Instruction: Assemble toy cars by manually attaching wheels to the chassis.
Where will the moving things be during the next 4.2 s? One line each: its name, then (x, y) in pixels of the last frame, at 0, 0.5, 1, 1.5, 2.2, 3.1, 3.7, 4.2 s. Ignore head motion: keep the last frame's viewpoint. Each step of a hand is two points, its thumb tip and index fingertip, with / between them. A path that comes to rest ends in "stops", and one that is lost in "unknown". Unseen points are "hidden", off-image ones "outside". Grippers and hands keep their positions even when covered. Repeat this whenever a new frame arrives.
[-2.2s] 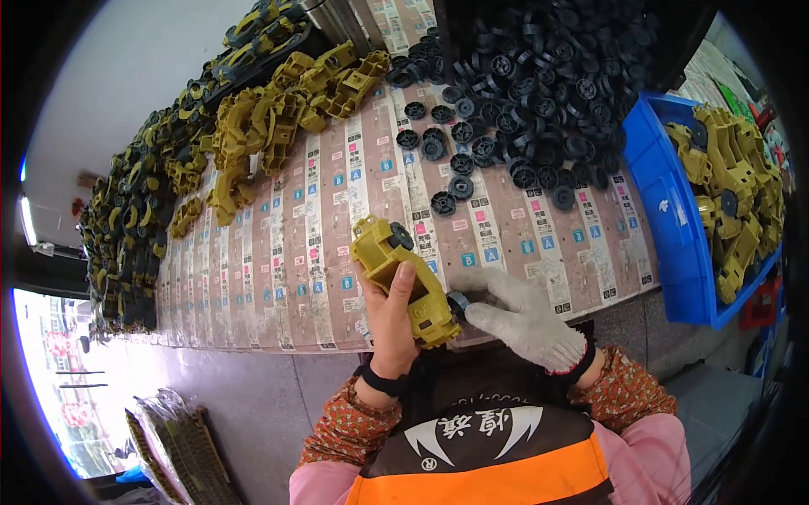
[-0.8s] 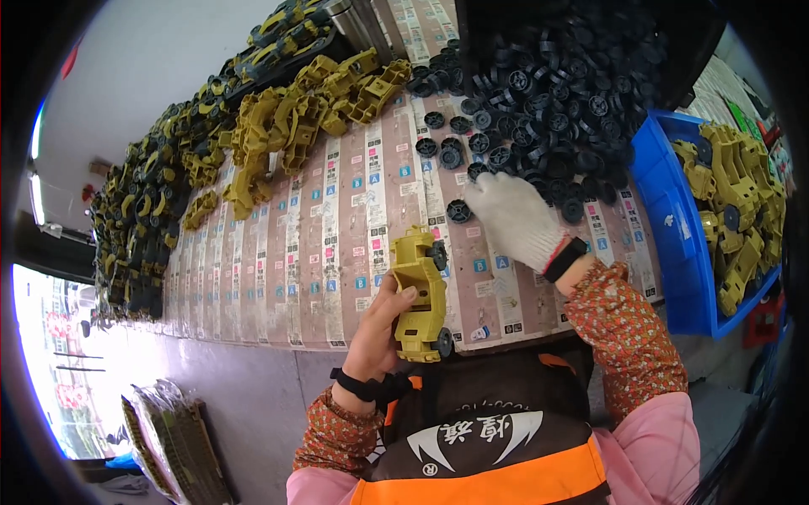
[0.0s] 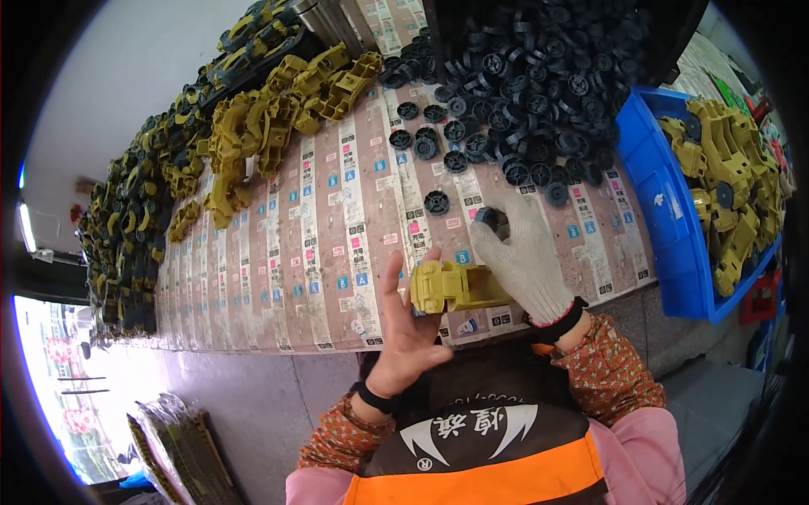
yellow toy car chassis: (458, 287) (426, 314) (433, 330) (440, 331) (427, 320) (397, 281) (400, 283) (445, 273)
black plastic wheel: (489, 221) (466, 276) (463, 282) (466, 277) (439, 271) (389, 224) (393, 228) (455, 208)
black plastic wheel: (436, 202) (436, 202) (436, 202) (436, 202) (436, 202) (447, 300) (448, 304) hidden
left hand: (443, 341)/(399, 249) (411, 281)/(405, 244) (428, 295)/(421, 254) (440, 300)/(423, 257) (433, 301)/(398, 251) (387, 266)/(357, 231) (397, 280)/(338, 238) (434, 283)/(397, 232)
right hand: (482, 229)/(491, 214) (472, 291)/(463, 262) (479, 289)/(460, 262) (480, 282)/(469, 274) (459, 244)/(455, 238) (456, 311)/(444, 286) (463, 325)/(444, 291) (462, 340)/(481, 270)

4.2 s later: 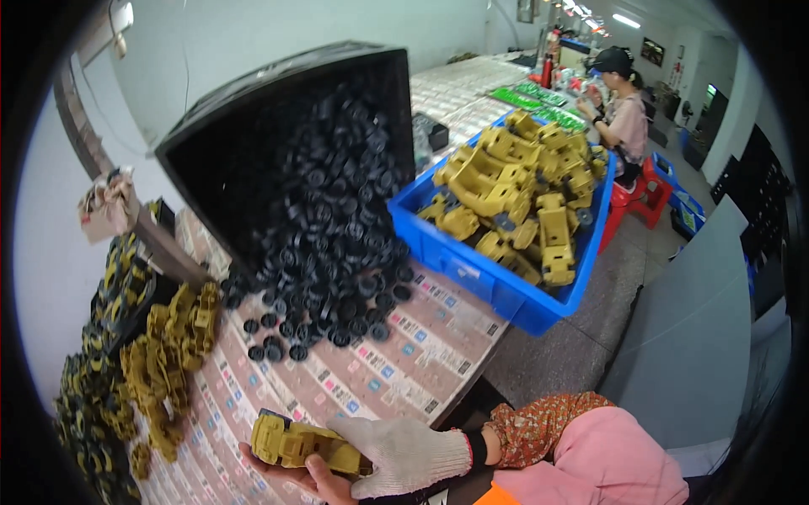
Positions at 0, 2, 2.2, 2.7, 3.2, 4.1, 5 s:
yellow toy car chassis: hidden hidden (263, 399) (324, 462) (313, 458) (329, 474) (355, 469)
yellow toy car chassis: hidden hidden (210, 459) (227, 453) stops
bunch of yellow toy car chassis: hidden (176, 386) (233, 369) (236, 384) stops
left hand: (301, 458)/(263, 438) (166, 402)/(167, 389) (223, 392)/(208, 379) (232, 413)/(208, 391) (310, 469)/(289, 437) (307, 463)/(322, 443) (348, 463)/(318, 439)
right hand: (351, 480)/(333, 433) (479, 257)/(461, 217) (437, 318)/(402, 287) (349, 460)/(324, 431) (337, 457)/(333, 445) (383, 366)/(372, 351) (364, 439)/(346, 422)

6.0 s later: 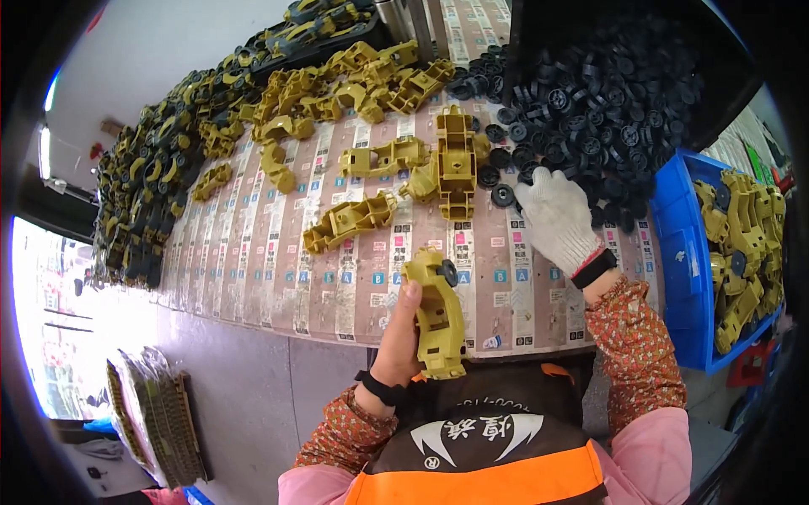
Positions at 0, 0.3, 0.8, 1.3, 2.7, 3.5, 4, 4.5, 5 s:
yellow toy car chassis: (436, 313) (426, 309) (431, 304) (426, 306) (457, 285) (463, 326) (479, 312) (458, 308) (438, 296)
black plastic wheel: (449, 273) (431, 266) (430, 261) hidden (423, 258) (441, 281) (450, 292) hidden hidden
black plastic wheel: (522, 202) (495, 276) (480, 332) (468, 336) hidden hidden hidden hidden hidden
black plastic wheel: (502, 196) (502, 196) (502, 196) (502, 196) (497, 307) (499, 284) (503, 282) (475, 258) (436, 242)
black plastic wheel: hidden (562, 214) (562, 214) (562, 214) (562, 214) (562, 214) (562, 214) (564, 207) (572, 248)
left hand: (412, 283)/(442, 284) (412, 283)/(425, 275) (425, 288)/(407, 269) (437, 312)/(383, 273) (440, 311)/(442, 267) (471, 321)/(463, 301) (479, 329)/(452, 304) (462, 291)/(463, 281) (424, 278)/(444, 275)
right hand: (534, 206)/(532, 198) (503, 276)/(501, 265) (487, 346)/(480, 320) (482, 352)/(465, 325) (497, 315)/(503, 289) (503, 302)/(494, 271) (509, 322)/(497, 291) (569, 227)/(563, 216) (577, 253)/(577, 240)

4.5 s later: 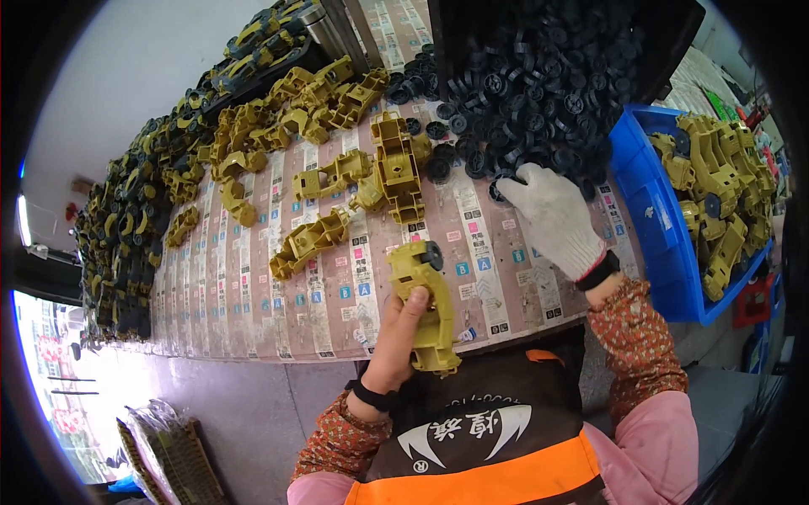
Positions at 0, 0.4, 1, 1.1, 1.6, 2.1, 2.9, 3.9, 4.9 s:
yellow toy car chassis: (425, 307) (403, 298) (406, 301) (405, 302) (339, 300) (247, 285) (235, 277) stops
yellow toy car chassis: (310, 244) (310, 244) (310, 244) (310, 244) (310, 244) (310, 244) (391, 286) (449, 322) (430, 310)
black plastic wheel: (434, 255) (393, 246) (399, 252) (401, 255) hidden hidden (245, 246) stops
black plastic wheel: (518, 187) (534, 227) (455, 316) (454, 324) hidden hidden (249, 298) stops
black plastic wheel: hidden hidden hidden hidden hidden hidden (500, 179) (475, 292) (439, 269)
left hand: (426, 289)/(429, 279) (388, 283)/(409, 277) (411, 295)/(391, 274) (423, 302)/(391, 279) (353, 302)/(315, 277) (243, 279)/(231, 270) (366, 274)/(392, 237) (461, 320)/(435, 281) (436, 292)/(422, 267)
right hand: (527, 206)/(518, 196) (542, 231)/(539, 217) (473, 330)/(457, 303) (473, 337)/(453, 310) (438, 349)/(421, 330) (484, 322)/(472, 308) (513, 192)/(506, 184) (484, 308)/(477, 276) (525, 182)/(520, 178)

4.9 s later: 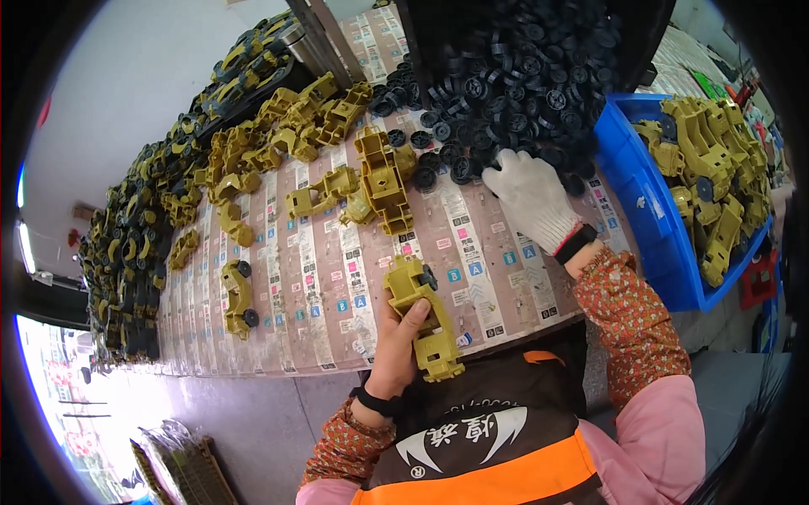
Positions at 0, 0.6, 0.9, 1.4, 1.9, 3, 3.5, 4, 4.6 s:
yellow toy car chassis: (422, 318) (403, 309) (402, 311) (422, 321) (463, 307) (415, 298) (426, 298) (425, 305) (445, 331)
black plastic wheel: (429, 278) (395, 266) (393, 271) (421, 276) hidden hidden hidden hidden hidden
black plastic wheel: (493, 170) (460, 319) (463, 319) hidden hidden hidden hidden hidden hidden
heap of black plastic wheels: (516, 101) (516, 101) (516, 101) (516, 101) (516, 101) (505, 121) (488, 140) (486, 132) (486, 132)
black plastic wheel: hidden hidden hidden hidden hidden hidden (529, 212) (527, 216) (474, 275)
left hand: (426, 301)/(413, 277) (413, 296)/(384, 277) (421, 303)/(370, 282) (452, 324)/(384, 295) (477, 330)/(451, 265) (412, 285)/(407, 257) (428, 293)/(416, 262) (416, 282)/(421, 263) (460, 315)/(430, 272)
right hand: (508, 184)/(503, 180) (468, 329)/(465, 309) (470, 331)/(468, 309) (477, 344)/(465, 324) (495, 308)/(486, 256) (514, 155)/(541, 115) (537, 184)/(523, 161) (534, 217)/(531, 199) (482, 285)/(472, 257)

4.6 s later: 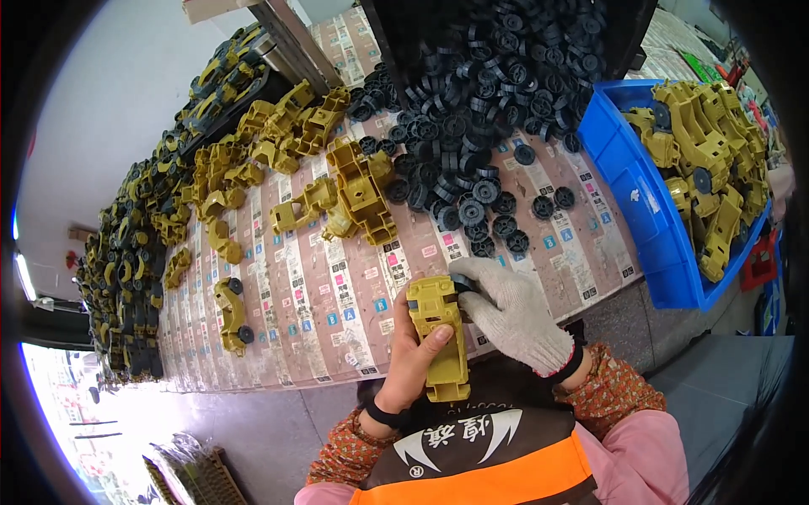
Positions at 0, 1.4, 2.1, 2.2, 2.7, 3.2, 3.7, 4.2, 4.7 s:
yellow toy car chassis: (439, 337) (409, 318) (396, 329) (391, 326) (262, 307) stops
yellow toy car chassis: (224, 240) (224, 240) (224, 240) (224, 240) (224, 240) (229, 241) (255, 283) (413, 325) (432, 332)
black plastic wheel: (463, 283) (394, 267) (302, 270) (292, 271) (254, 272) stops
black plastic wheel: (517, 241) (459, 322) (323, 328) (309, 328) (257, 326) (253, 327) (248, 328) stops
black plastic wheel: hidden hidden hidden hidden hidden hidden (467, 216) (441, 274) (455, 294)
left hand: (449, 326)/(419, 282) (405, 301)/(401, 286) (420, 319)/(360, 290) (404, 315)/(346, 284) (263, 283)/(235, 260) (226, 232)/(203, 233) (229, 271)/(258, 248) (413, 319)/(414, 296) (449, 332)/(413, 291)
right hand: (470, 295)/(459, 267) (468, 333)/(460, 311) (461, 359)/(442, 342) (444, 356)/(429, 344) (479, 323)/(468, 309) (524, 296)/(516, 279) (473, 230)/(476, 208) (453, 283)/(438, 262) (469, 304)/(451, 277)

